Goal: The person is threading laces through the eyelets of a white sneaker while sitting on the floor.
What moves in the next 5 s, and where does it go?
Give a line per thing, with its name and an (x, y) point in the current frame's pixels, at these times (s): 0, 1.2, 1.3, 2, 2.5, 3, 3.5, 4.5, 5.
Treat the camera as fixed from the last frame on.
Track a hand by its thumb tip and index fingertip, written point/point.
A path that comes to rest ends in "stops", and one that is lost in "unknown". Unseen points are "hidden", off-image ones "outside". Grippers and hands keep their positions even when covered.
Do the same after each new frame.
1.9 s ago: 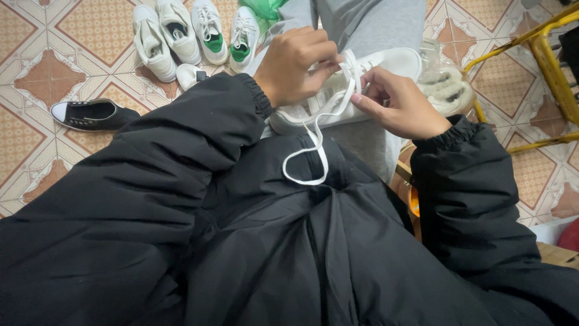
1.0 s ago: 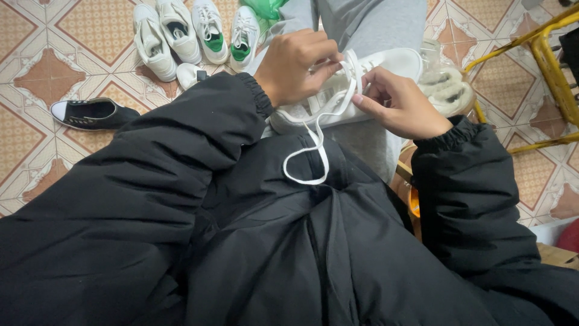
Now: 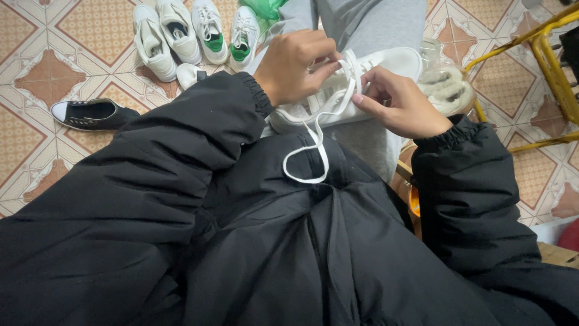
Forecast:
left hand: (336, 63)/(328, 62) (336, 62)/(329, 61) (335, 63)/(329, 62) (335, 63)/(329, 63) (334, 64)/(328, 63) (334, 63)/(328, 64) (334, 63)/(326, 64) (333, 65)/(323, 66) (331, 66)/(320, 74)

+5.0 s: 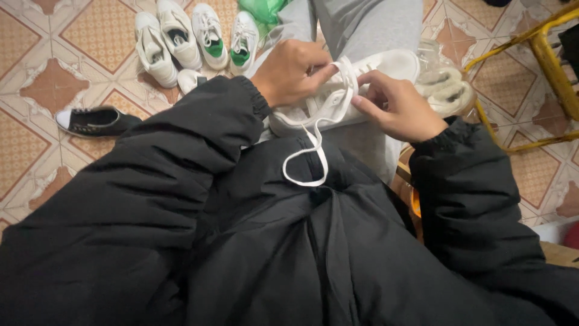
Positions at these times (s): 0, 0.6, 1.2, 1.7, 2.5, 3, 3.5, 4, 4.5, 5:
white sneaker: (346, 91) (359, 83) (366, 102) (363, 98) (363, 92) (356, 99) (353, 98) (350, 103) (351, 103) (364, 117)
white shoelace: (318, 125) (326, 117) (329, 98) (311, 98) (319, 94) (336, 90) (351, 90) (351, 92) (355, 115) (353, 148)
left hand: (330, 65)/(319, 74) (341, 47)/(333, 65) (316, 86)/(314, 93) (299, 86)/(303, 92) (299, 71)/(302, 85) (307, 59)/(320, 48) (337, 58)/(322, 77) (326, 42)/(318, 65) (333, 26)/(327, 39) unknown
right hand: (358, 102)/(357, 86) (366, 103)/(370, 86) (364, 118)/(368, 104) (358, 116)/(360, 104) (358, 112)/(363, 105) (364, 114)/(368, 108) (366, 114)/(369, 107) (367, 113)/(373, 108) (365, 115)/(374, 101) (357, 112)/(363, 97)

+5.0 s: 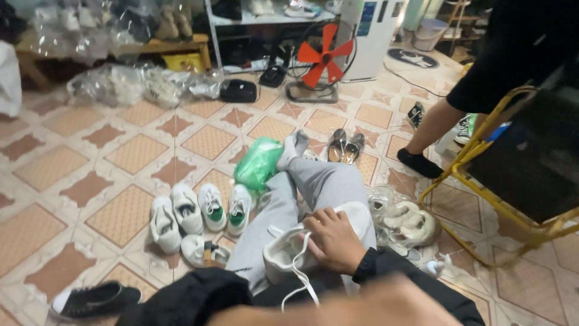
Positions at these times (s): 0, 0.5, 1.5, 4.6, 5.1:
white sneaker: (309, 242) (317, 249) (320, 233) hidden hidden
white shoelace: (299, 267) (299, 267) (294, 232) (332, 233) (394, 222)
right hand: (303, 239)/(305, 226) (308, 243)/(310, 234) (307, 235)/(303, 218) (363, 189)/(348, 179) (455, 147)/(442, 127)

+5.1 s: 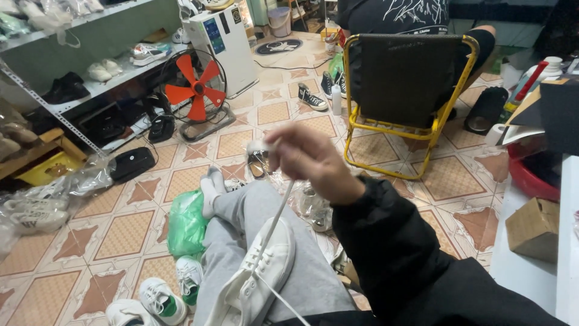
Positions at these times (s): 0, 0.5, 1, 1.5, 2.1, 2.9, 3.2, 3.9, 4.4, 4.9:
white sneaker: hidden (238, 291) (244, 274) (258, 272) (259, 266) (258, 269) (258, 269) (256, 274) (254, 269) (255, 266)
white shoelace: (267, 240) (268, 244) (264, 258) (269, 304) (271, 304) (271, 304) (269, 300) (275, 302) (279, 299) (276, 294)
right hand: (284, 148)/(264, 138) (350, 105)/(350, 94) (294, 117)/(306, 146) (238, 245)/(227, 245) (258, 262)/(252, 254) (248, 258)/(246, 251) (251, 257)/(247, 250) (248, 276)/(256, 266) (247, 274)/(254, 266) (249, 264)/(255, 262)

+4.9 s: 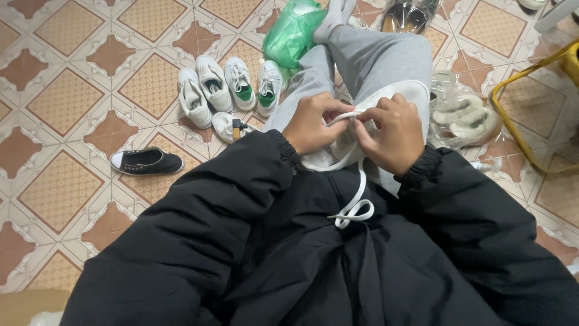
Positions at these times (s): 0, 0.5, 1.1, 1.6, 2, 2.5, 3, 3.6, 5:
white shoelace: (360, 165) (356, 151) (342, 154) (354, 146) (352, 151) (355, 148) (346, 153) (349, 148) (343, 150)
right hand: (356, 121)/(360, 124) (357, 159)/(361, 161) (342, 193)/(346, 194) (358, 133)/(357, 129) (353, 129)/(349, 131) (354, 137)/(350, 144) (348, 182)/(351, 189) (353, 132)/(350, 148) (343, 171)/(346, 179)

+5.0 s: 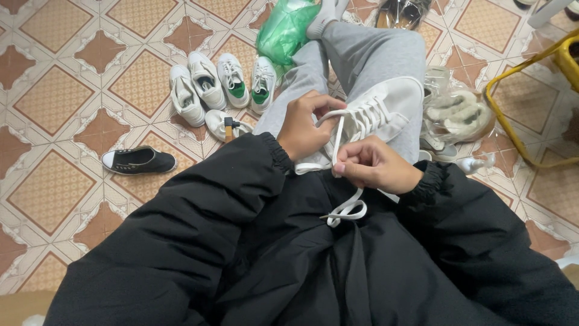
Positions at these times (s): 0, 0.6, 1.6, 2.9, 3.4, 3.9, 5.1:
white shoelace: (337, 147) (355, 152) (365, 160) hidden (369, 135) (358, 116) (353, 119)
left hand: (336, 117)/(344, 107) (341, 120)/(344, 106) (347, 128)/(342, 120) (346, 124)/(343, 123) (348, 129)/(342, 126) (344, 125)/(341, 126) (336, 124)/(341, 123)
right hand: (337, 168)/(340, 177) (368, 118)/(371, 122) (381, 118)/(374, 125) unknown

